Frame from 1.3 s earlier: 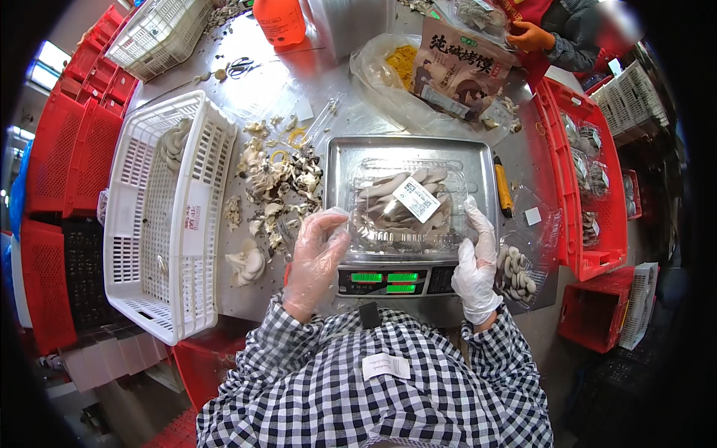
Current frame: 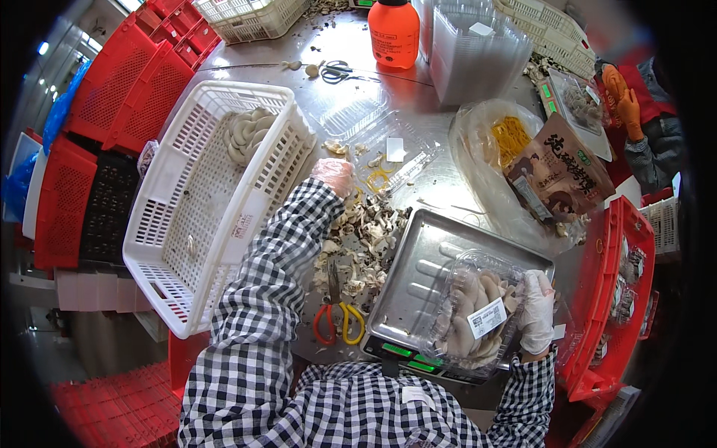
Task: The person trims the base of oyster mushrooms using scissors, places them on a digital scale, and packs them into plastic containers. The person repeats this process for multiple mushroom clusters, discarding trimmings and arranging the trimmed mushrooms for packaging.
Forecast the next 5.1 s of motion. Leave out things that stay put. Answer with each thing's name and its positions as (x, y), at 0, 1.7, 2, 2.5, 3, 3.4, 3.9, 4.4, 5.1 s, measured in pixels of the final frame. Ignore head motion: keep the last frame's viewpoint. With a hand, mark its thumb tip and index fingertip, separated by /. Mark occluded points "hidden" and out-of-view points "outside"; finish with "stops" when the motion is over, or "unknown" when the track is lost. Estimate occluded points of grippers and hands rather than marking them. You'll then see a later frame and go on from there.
closed labeled mushroom container: (476, 314) (423, 321) (527, 321) (574, 393) (628, 381) (604, 343) (604, 343) (604, 343) hidden
left hand: (345, 183)/(345, 179) (399, 304)/(397, 292) (480, 320)/(495, 294) (498, 349)/(506, 338) (500, 382)/(502, 372) (526, 401)/(524, 392) (537, 414)/(542, 404) (534, 401)/(523, 403) outside
right hand: (528, 271)/(520, 278) (476, 351)/(474, 299) (555, 347)/(556, 301) (579, 412)/(584, 389) unknown

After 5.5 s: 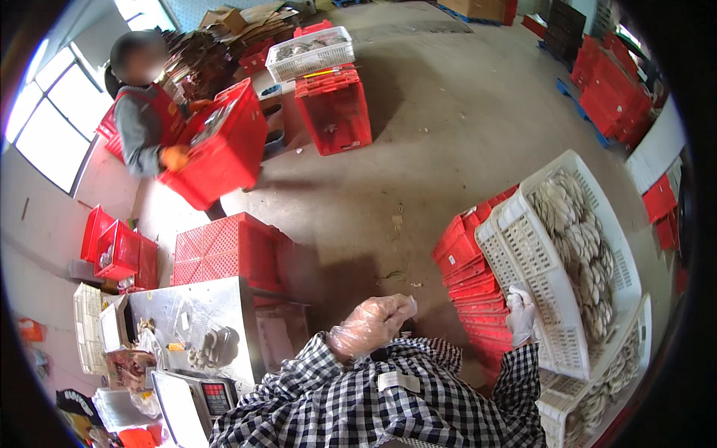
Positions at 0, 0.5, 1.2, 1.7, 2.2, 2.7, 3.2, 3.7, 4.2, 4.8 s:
open clear clamshell with gray mushrooms: (210, 343) (210, 343) (210, 343) (236, 330) (183, 351) (191, 421) (171, 430) stops
left hand: (413, 309)/(410, 316) (337, 344)/(337, 344) outside (250, 397)/(261, 388) (220, 371)/(228, 366) (222, 443)/(226, 438) outside outside outside outside
right hand: (513, 294)/(510, 290) (432, 276)/(427, 273) (269, 302)/(264, 297) (248, 300)/(238, 293) (215, 298)/(197, 285) (193, 388)/(181, 382) (169, 341)/(168, 342) (190, 443)/(186, 445) outside outside

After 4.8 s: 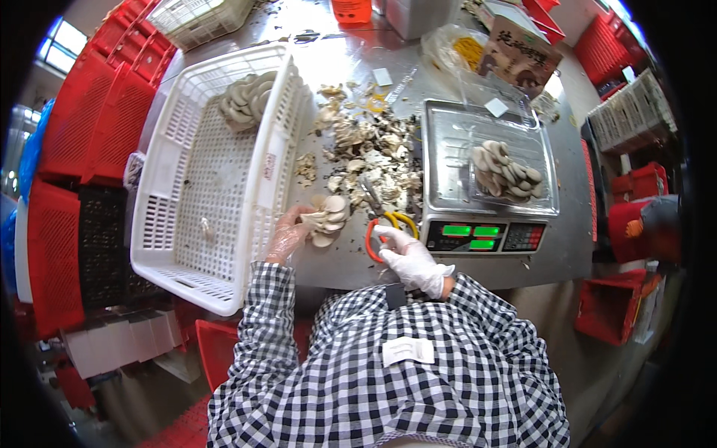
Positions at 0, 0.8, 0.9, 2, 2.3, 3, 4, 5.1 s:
tan broad-capped oyster mushroom cluster: (325, 220) (573, 148) (571, 137) (528, 150) stops
small pale oyster mushroom cluster: (330, 116) (330, 116) (330, 116) (330, 116) (330, 116) (330, 116) (366, 162) (372, 198)
left hand: (313, 227)/(313, 212) (474, 204)/(479, 219) (476, 207)/(478, 219) (417, 229)/(418, 234) (361, 200)/(365, 215) (336, 151)/(328, 129) (340, 188)/(341, 161) (371, 218)/(366, 186)
right hand: (379, 253)/(373, 229) (548, 158)/(533, 135) (571, 146)/(567, 122) (539, 149)/(536, 123) (571, 141)/(564, 122) (575, 152)/(564, 143) (422, 202)/(397, 202) (388, 170)/(366, 192)

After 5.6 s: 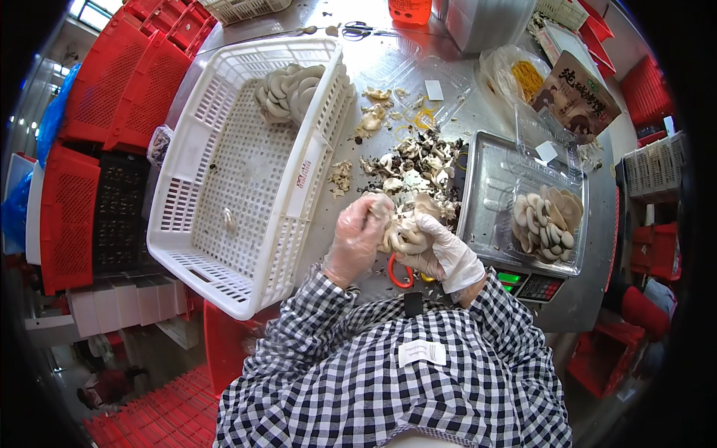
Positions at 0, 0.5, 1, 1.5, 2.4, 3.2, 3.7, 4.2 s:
small pale oyster mushroom cluster: (408, 228) (413, 220) (428, 212) (350, 231) (346, 254) (365, 260) (353, 248) (350, 240)
scissors with orange and yellow handles: (407, 267) (407, 267) (407, 267) (407, 246) (419, 277) (421, 276) (414, 273) (406, 269)
left hand: (386, 209)/(389, 206) (390, 223)/(388, 218) (369, 212)/(350, 180) (327, 227)/(353, 224) (334, 243)/(346, 248) (356, 254)/(369, 232) (371, 271)/(360, 208) (360, 251)/(342, 201)
right hand: (422, 214)/(402, 216) (427, 211)/(408, 207) (406, 230)/(423, 193) (411, 273)/(417, 232) (401, 304)/(408, 250) (409, 291)/(413, 263) (402, 291)/(411, 257) (391, 281)/(409, 262)

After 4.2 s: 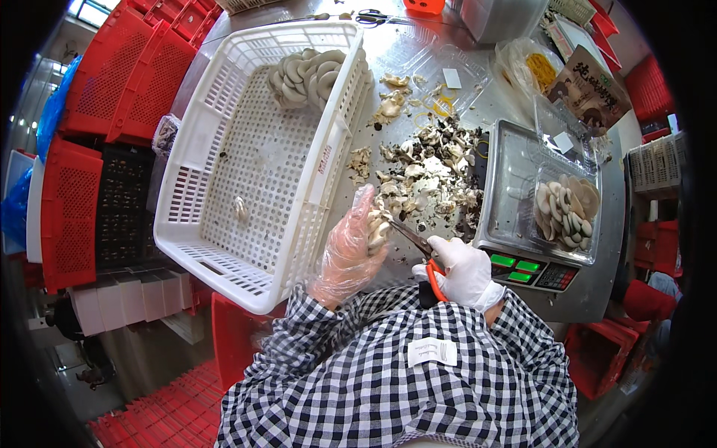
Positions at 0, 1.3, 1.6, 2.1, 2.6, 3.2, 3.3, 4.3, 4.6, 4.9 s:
small pale oyster mushroom cluster: (376, 227) (384, 219) (378, 221) (395, 248) (431, 269) (513, 228) (521, 219) (526, 197) stops
scissors with orange and yellow handles: (430, 258) (431, 252) (413, 252) (429, 249) stops
left hand: (384, 240)/(369, 186) (387, 231)/(370, 188) (358, 212)/(374, 202) (373, 217)/(396, 222) (386, 233)/(413, 234) (493, 203)/(483, 188) (510, 193)/(497, 182) (432, 175)/(426, 177) (437, 197)/(431, 183) (438, 208)/(434, 197)
right hand: (416, 269)/(434, 251) (409, 255)/(419, 240) (408, 255)/(418, 233) (407, 231)/(399, 216) (433, 231)/(431, 231) (472, 285)/(473, 282) (481, 289)/(478, 288) (565, 285)/(558, 285) (605, 205)/(608, 186) (594, 185)/(596, 167)

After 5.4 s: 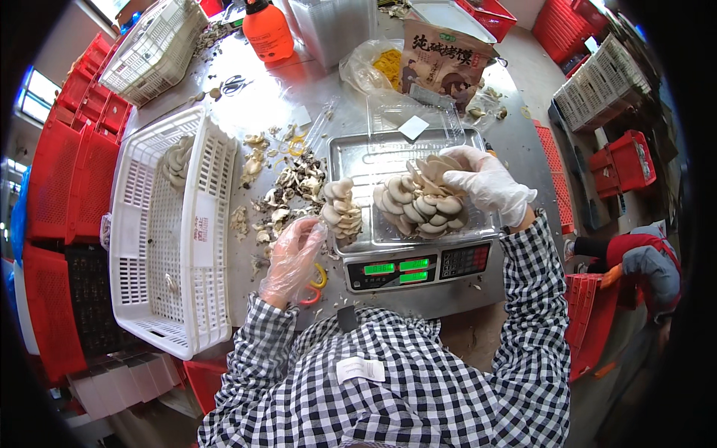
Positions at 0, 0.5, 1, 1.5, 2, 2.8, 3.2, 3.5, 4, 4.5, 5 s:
tan broad-capped oyster mushroom cluster: (438, 175) (449, 162) (467, 157) (453, 148) (424, 169) (443, 166) (439, 177) (435, 174) (435, 176) (435, 176) (444, 163)
thin white mushroom stem piece: hidden hidden hidden hidden hidden (303, 230) (285, 255) (284, 257) (281, 262) hidden hidden
left hand: (319, 232)/(319, 222) (311, 241)/(309, 233) (328, 205)/(326, 194) (434, 186)/(415, 150) (397, 196)/(401, 184) (310, 239)/(317, 229) (297, 265)/(292, 241) (297, 267)/(283, 243) (293, 271)/(281, 251) (304, 285)/(297, 261) (310, 274)/(311, 254)
right hand: (446, 172)/(440, 159) (454, 157)/(446, 143) (477, 150)/(468, 135) (464, 141)/(445, 117) (435, 158)/(416, 132) (443, 162)/(433, 152) (439, 180)/(429, 167) (442, 179)/(431, 158) (456, 173)/(448, 148) (452, 171)/(445, 148) (447, 164)/(439, 149)

